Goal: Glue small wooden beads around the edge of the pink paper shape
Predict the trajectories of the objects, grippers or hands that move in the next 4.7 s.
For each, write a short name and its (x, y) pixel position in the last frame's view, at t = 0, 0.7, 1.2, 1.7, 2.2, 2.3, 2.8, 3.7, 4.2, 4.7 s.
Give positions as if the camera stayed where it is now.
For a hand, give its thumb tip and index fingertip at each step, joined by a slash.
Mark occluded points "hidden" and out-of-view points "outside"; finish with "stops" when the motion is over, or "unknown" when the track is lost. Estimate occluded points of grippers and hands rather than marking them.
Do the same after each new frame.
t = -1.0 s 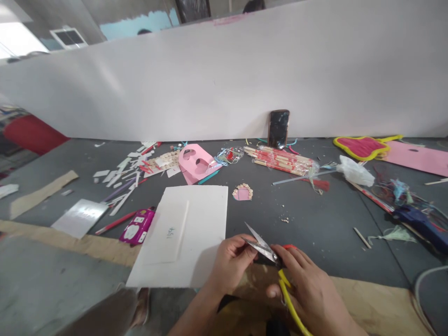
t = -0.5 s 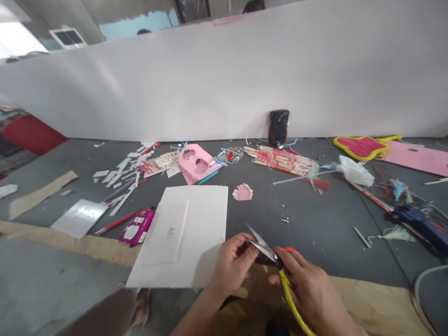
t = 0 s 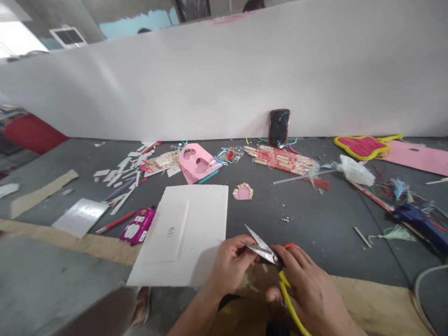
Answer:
left hand: (261, 246)/(260, 257) (260, 244)/(262, 248) (261, 245)/(259, 259) (260, 245)/(260, 251) (259, 245)/(260, 253) (259, 245)/(260, 254) (259, 245)/(261, 249) (261, 246)/(261, 254) (260, 245)/(262, 251) (263, 248)/(263, 260)
right hand: (273, 279)/(273, 249) (277, 268)/(272, 248) (270, 281)/(271, 249) (277, 266)/(271, 254) (276, 277)/(271, 250) (274, 277)/(271, 250) (275, 267)/(273, 256) (274, 272)/(273, 255) (277, 272)/(274, 249) (273, 275)/(272, 253)

